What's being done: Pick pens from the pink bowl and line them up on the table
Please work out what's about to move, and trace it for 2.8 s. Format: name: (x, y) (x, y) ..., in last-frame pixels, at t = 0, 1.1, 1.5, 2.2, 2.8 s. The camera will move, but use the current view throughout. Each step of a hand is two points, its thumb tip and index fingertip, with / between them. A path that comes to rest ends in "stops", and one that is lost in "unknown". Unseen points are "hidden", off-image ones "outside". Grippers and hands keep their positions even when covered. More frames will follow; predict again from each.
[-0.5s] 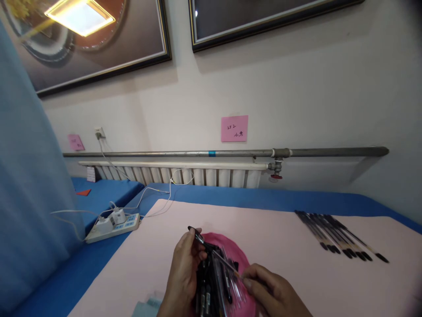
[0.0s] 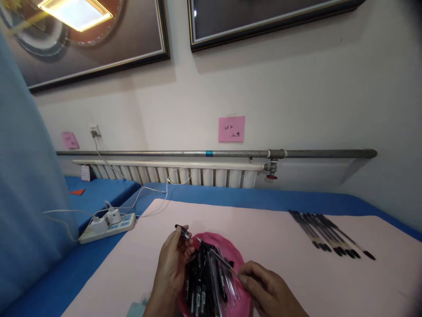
black gel pen with clear barrel: (218, 257) (221, 254) (222, 255) (224, 252) (226, 249)
black pen cap: (183, 232) (181, 235) (185, 242) hidden hidden
left hand: (183, 226)/(187, 227) (185, 235)/(186, 235) (186, 244)/(188, 244) (205, 259)/(206, 262) (198, 256)/(203, 259)
right hand: (236, 271)/(240, 286) (239, 268)/(240, 280) (240, 269)/(241, 280) (241, 266)/(242, 277) (242, 265)/(242, 275)

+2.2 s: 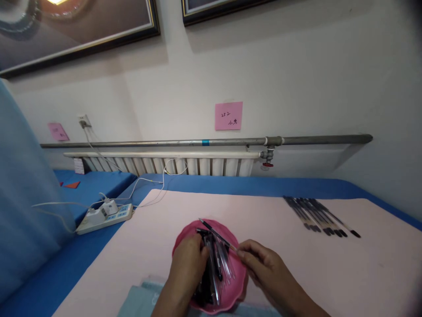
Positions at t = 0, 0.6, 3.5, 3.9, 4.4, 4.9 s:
black gel pen with clear barrel: (220, 237) (222, 234) hidden hidden hidden (269, 264)
left hand: (202, 244)/(203, 247) (195, 241)/(200, 244) (190, 222)/(190, 221) (185, 221)/(185, 218) (185, 221)/(186, 218) (190, 230)/(189, 227)

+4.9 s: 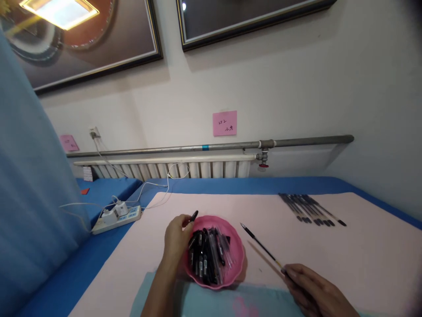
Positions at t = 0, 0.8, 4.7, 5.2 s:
black gel pen with clear barrel: (264, 248) (263, 247) (285, 209) (285, 209)
left hand: (195, 223)/(194, 221) (193, 254)/(190, 255) (221, 230)/(219, 228) (217, 257)/(223, 259)
right hand: (284, 264)/(286, 280) (285, 265)/(288, 283) (313, 230)/(307, 231) unknown

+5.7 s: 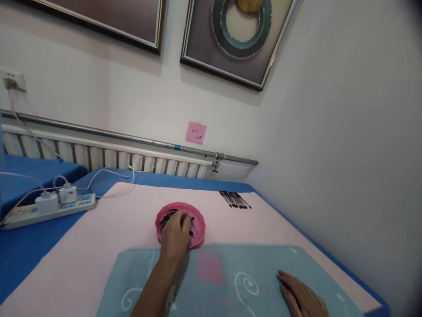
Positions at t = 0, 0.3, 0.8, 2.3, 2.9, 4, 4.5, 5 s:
left hand: (187, 217)/(190, 214) (187, 217)/(190, 215) (186, 218)/(187, 214) (178, 218)/(179, 221) (182, 223)/(183, 225) (160, 197)/(158, 197) (159, 196)/(157, 197) (162, 194)/(158, 198)

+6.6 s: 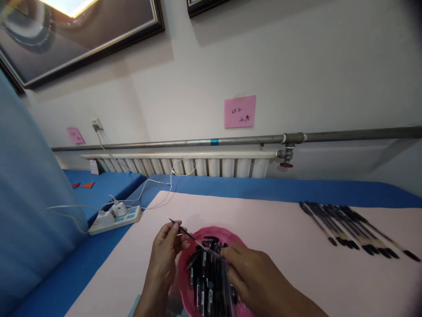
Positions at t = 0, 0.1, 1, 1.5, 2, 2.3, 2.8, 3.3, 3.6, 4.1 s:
black gel pen with clear barrel: (197, 242) (197, 242) (225, 236) (213, 234) (211, 233) (211, 234) (209, 234) (211, 236) (205, 232) (201, 234)
left hand: (181, 222)/(180, 222) (181, 222)/(180, 222) (203, 233)/(206, 229) (217, 244)/(216, 242) (215, 242)/(212, 242) (214, 243)/(213, 239) (217, 244)/(218, 240) (217, 244)/(219, 242) (213, 239)/(211, 236) (211, 236)/(207, 233)
right hand: (232, 267)/(224, 269) (231, 267)/(224, 269) (231, 248)/(221, 242) (243, 242)/(237, 247) (245, 259)/(237, 265) (243, 246)/(237, 251) (231, 242)/(225, 244) (229, 254)/(217, 252) (230, 242)/(227, 243) (226, 245)/(230, 246)

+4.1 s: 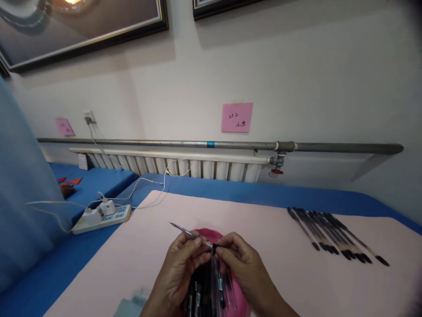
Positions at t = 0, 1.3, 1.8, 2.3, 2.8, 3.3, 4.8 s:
black gel pen with clear barrel: (193, 235) (194, 238) (194, 238) (190, 236) (190, 235) (190, 236) (211, 240)
left hand: (202, 238)/(199, 235) (205, 241)/(203, 240) (206, 242)/(204, 241) (200, 240)/(198, 239) (201, 240)/(198, 241) (200, 240)/(197, 241) (206, 250)/(209, 255)
right hand: (217, 247)/(220, 249) (216, 253)/(210, 246) (217, 256)/(208, 252) (224, 246)/(218, 244) (232, 264)/(218, 264) (237, 270)/(228, 278) (220, 254)/(209, 244)

